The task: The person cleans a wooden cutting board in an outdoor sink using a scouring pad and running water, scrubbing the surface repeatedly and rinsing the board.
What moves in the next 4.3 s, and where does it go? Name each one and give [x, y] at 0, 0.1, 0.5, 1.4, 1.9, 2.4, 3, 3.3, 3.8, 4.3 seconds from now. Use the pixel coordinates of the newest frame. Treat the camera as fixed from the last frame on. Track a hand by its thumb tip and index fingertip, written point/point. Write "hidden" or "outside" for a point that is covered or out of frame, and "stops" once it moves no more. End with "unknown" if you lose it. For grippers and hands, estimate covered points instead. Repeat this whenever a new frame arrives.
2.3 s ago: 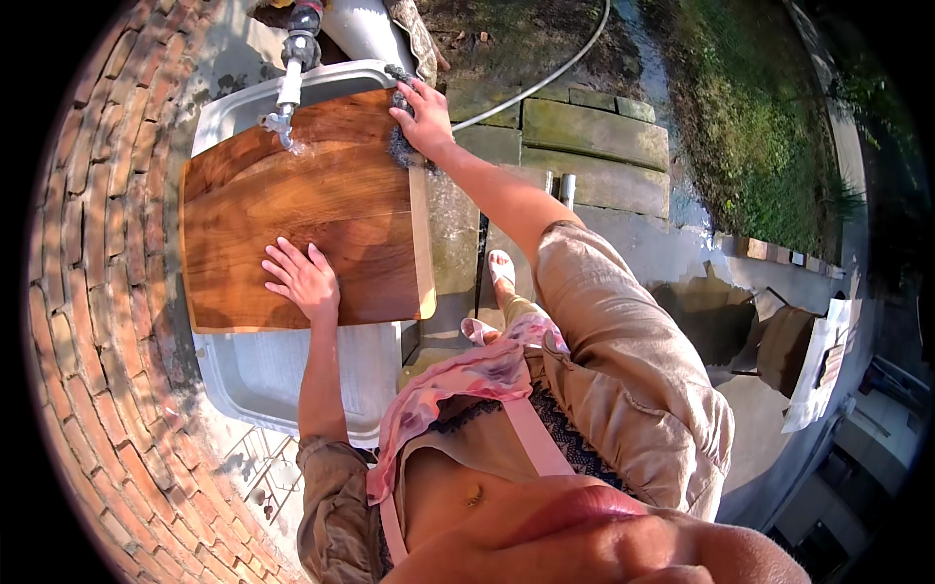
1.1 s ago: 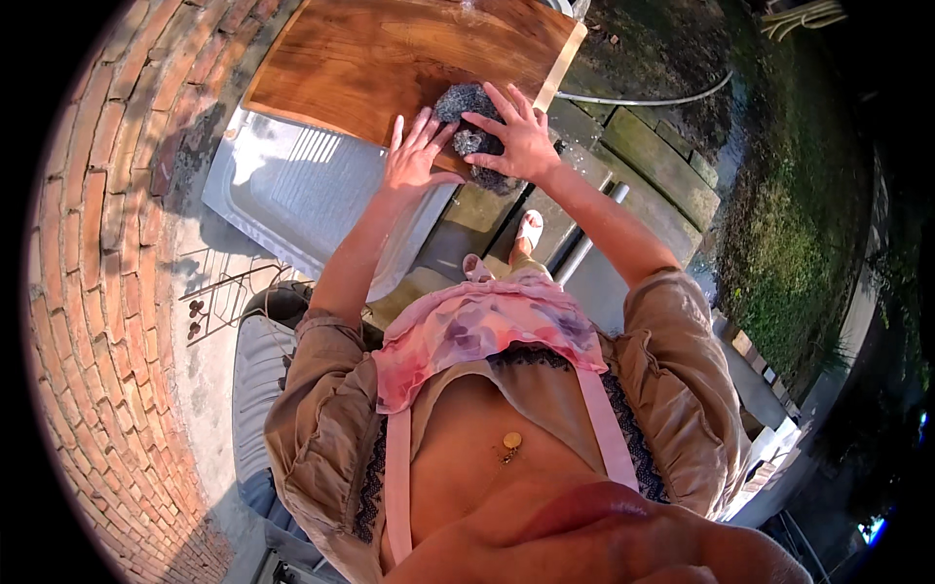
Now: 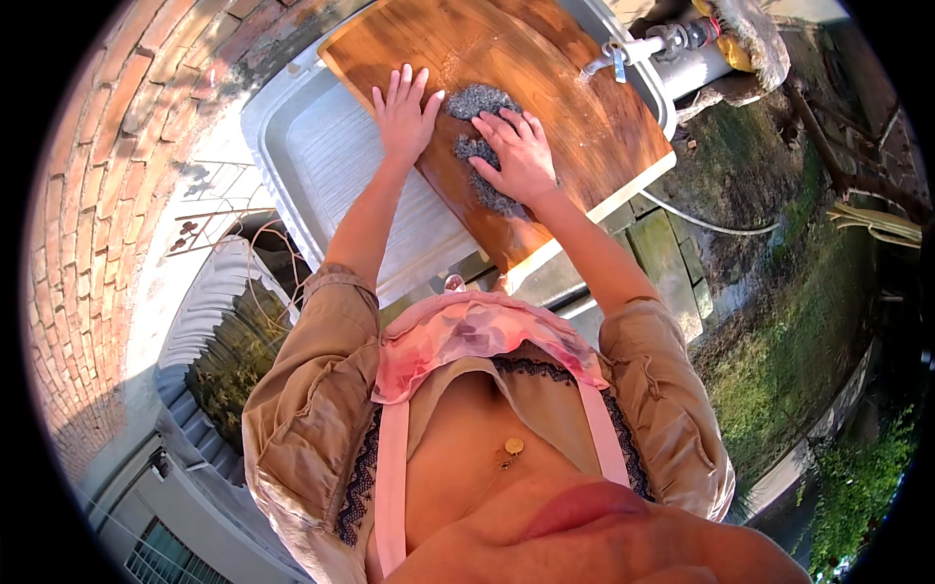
wooden cutting board: [497, 114] [497, 114] [497, 103] [482, 124] [478, 113] [467, 134] [495, 163] [513, 178] [505, 200] [514, 184]
steel wool scouring pad: [488, 143] [518, 173] [432, 272] stops
left hand: [446, 98]/[423, 69] [424, 93]/[393, 75] [383, 88]/[363, 88] [384, 109]/[384, 116] [378, 133]/[394, 145] [348, 106]/[364, 123] [402, 88]/[408, 107] [440, 89]/[432, 100] [440, 127]/[417, 109] [430, 87]/[418, 92]
right hand: [483, 158]/[488, 118] [518, 179]/[521, 141] [611, 165]/[657, 160] [603, 209]/[611, 215] [592, 77]/[602, 97] [588, 122]/[589, 140] [604, 207]/[589, 216] [610, 243]/[593, 243] [614, 252]/[597, 254] [580, 262]/[566, 249]

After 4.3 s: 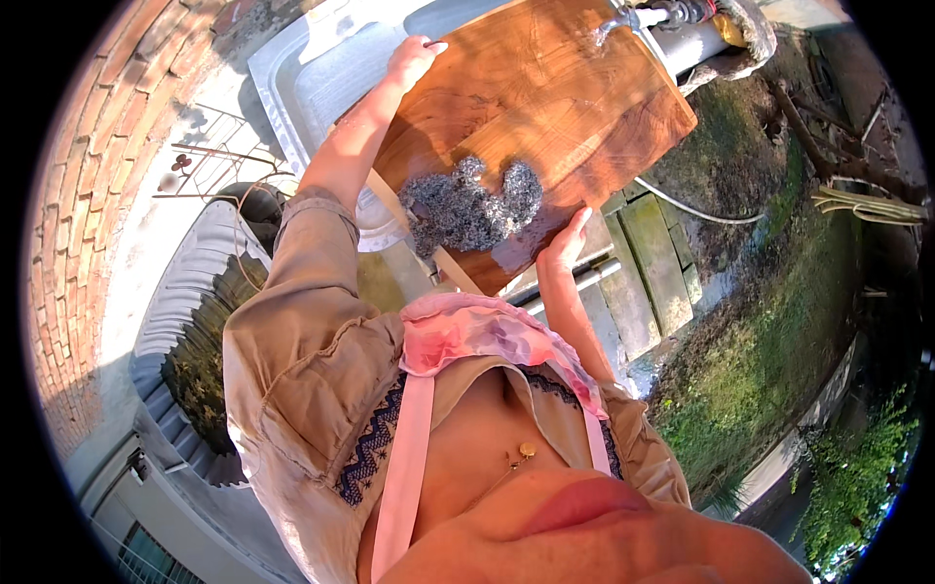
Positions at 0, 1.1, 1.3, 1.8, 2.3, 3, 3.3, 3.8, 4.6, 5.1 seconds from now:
wooden cutting board: [523, 134] [522, 148] [530, 146] [524, 138] [507, 113] [528, 117] [519, 105] [508, 88] [529, 84] [526, 88]
steel wool scouring pad: [467, 209] [467, 209] [467, 209] [467, 209] [467, 209] [400, 58] [388, 47] [388, 47] [388, 47] [416, 12]
left hand: [443, 44]/[428, 51] [468, 46]/[452, 46] [467, 48]/[453, 49] [406, 121]/[372, 100] [364, 79]/[343, 71] [471, 94]/[462, 60] [483, 139]/[481, 99] unknown
right hand: [591, 208]/[573, 202] [604, 225]/[583, 231] [698, 169]/[701, 180] [673, 127]/[690, 148] [652, 157]/[663, 179] [636, 213]/[646, 235] [632, 212]/[635, 234] [620, 192]/[627, 209] [603, 202]/[606, 223] [608, 179]/[653, 167]

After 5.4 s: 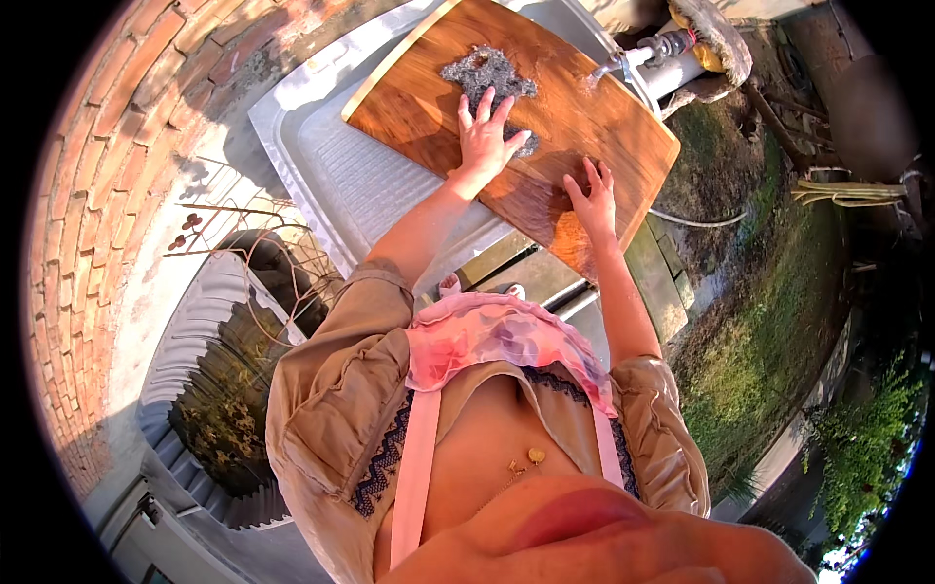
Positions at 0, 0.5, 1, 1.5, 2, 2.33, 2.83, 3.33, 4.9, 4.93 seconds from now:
steel wool scouring pad: [489, 91] [567, 113] [572, 98] [539, 91] [475, 82] [432, 40] [321, 119] [313, 142] [656, 204] [654, 193]
left hand: [525, 132]/[511, 98] [493, 131]/[485, 91] [493, 142]/[477, 92] [480, 142]/[458, 91] [463, 138]/[394, 95] [470, 126]/[413, 89] [394, 149]/[395, 139] [354, 158]/[394, 138] [499, 133]/[482, 90] [508, 139]/[494, 95]
right hand: [572, 179]/[589, 160] [519, 139]/[528, 115] [513, 128]/[518, 101] [506, 143]/[499, 115] [471, 132]/[456, 107] [435, 60]/[431, 40] [392, 130]/[376, 114] [383, 155]/[365, 148] [612, 239]/[630, 206] [602, 230]/[619, 198]

